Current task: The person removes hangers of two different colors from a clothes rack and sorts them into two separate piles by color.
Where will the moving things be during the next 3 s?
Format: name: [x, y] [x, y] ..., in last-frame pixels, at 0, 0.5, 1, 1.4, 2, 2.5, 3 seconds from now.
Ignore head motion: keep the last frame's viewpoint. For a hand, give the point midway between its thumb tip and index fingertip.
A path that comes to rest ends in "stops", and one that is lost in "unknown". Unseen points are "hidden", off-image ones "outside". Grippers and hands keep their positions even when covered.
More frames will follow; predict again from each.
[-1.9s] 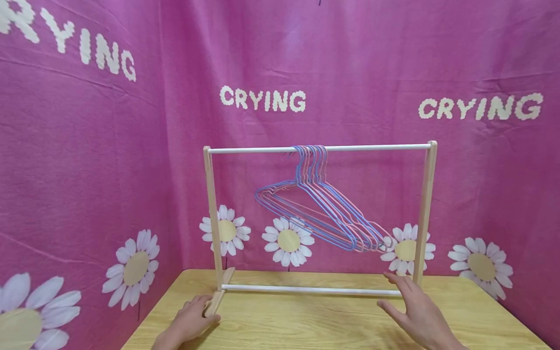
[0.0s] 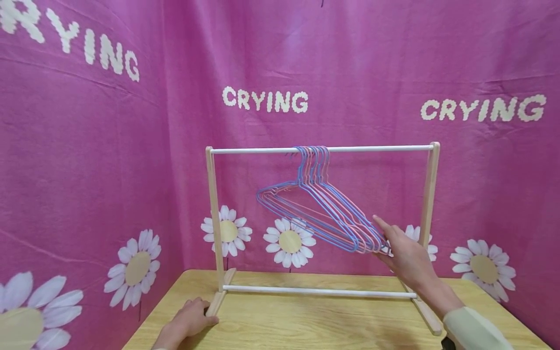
pink wire hanger: [337, 207] [337, 207] [340, 207] [348, 205] [367, 202] [377, 216] [379, 239]
right hand: [369, 232] [375, 234] [377, 230] [388, 229] [404, 235] [410, 254] [410, 270]

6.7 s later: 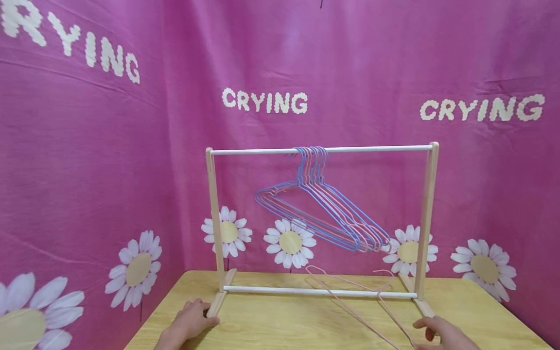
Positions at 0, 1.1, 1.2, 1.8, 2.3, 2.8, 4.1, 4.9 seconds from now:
blue wire hanger: [331, 206] [331, 206] [331, 206] [331, 207] [333, 208] [337, 209] [356, 212] [346, 232]
right hand: [410, 327] [380, 236] [379, 235] [369, 234] [367, 232] [378, 232] [393, 244] [383, 261]

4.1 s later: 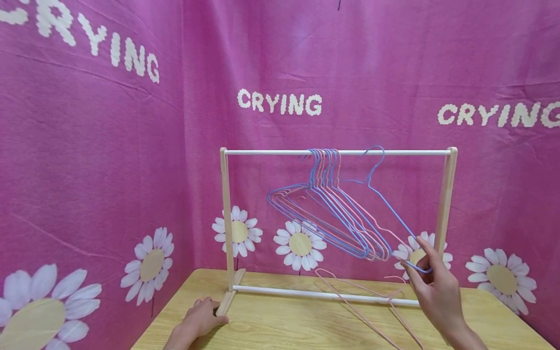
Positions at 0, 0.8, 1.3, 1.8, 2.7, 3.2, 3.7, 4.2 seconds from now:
blue wire hanger: [370, 216] [359, 236] [358, 240] [341, 258] [321, 288] [316, 289] [307, 294] [292, 302]
right hand: [408, 250] [397, 267] [392, 269] [378, 278] [341, 304] [340, 303] [331, 313] [322, 326]

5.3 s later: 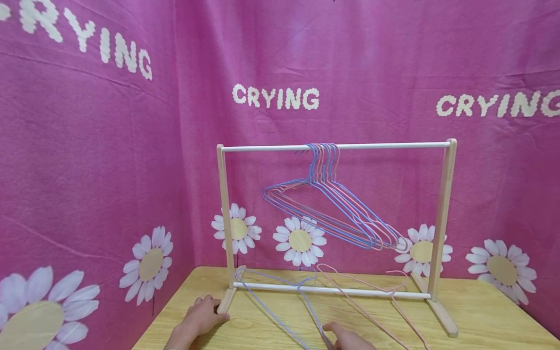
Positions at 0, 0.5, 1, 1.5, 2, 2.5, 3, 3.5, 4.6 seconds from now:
pink wire hanger: [343, 206] [343, 206] [343, 206] [343, 206] [343, 206] [343, 206] [341, 207] [347, 208] [379, 219]
right hand: [326, 336] [326, 322] [349, 275] [371, 248] [392, 236] [383, 231] [380, 234] [387, 235] [410, 256]

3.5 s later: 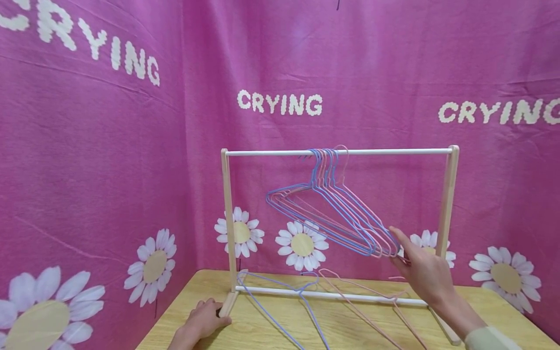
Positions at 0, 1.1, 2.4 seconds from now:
pink wire hanger: [349, 212] [380, 223] [386, 278]
right hand: [389, 239] [412, 261] [416, 300]

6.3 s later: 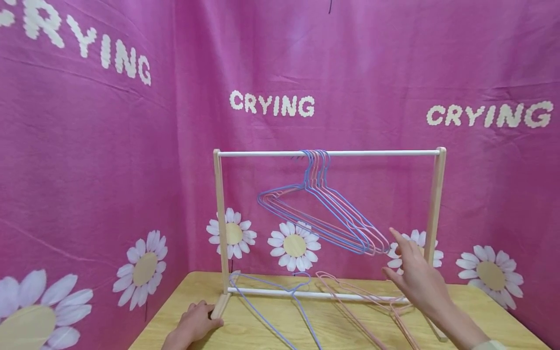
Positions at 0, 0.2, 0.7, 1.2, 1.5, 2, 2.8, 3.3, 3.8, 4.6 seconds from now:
blue wire hanger: [332, 211] [332, 211] [332, 211] [332, 211] [333, 211] [343, 210] [355, 213] [372, 206] [366, 221] [354, 242]
right hand: [385, 244] [380, 238] [373, 233] [367, 235] [366, 233] [375, 235] [386, 239] [401, 236] [395, 249] [381, 267]

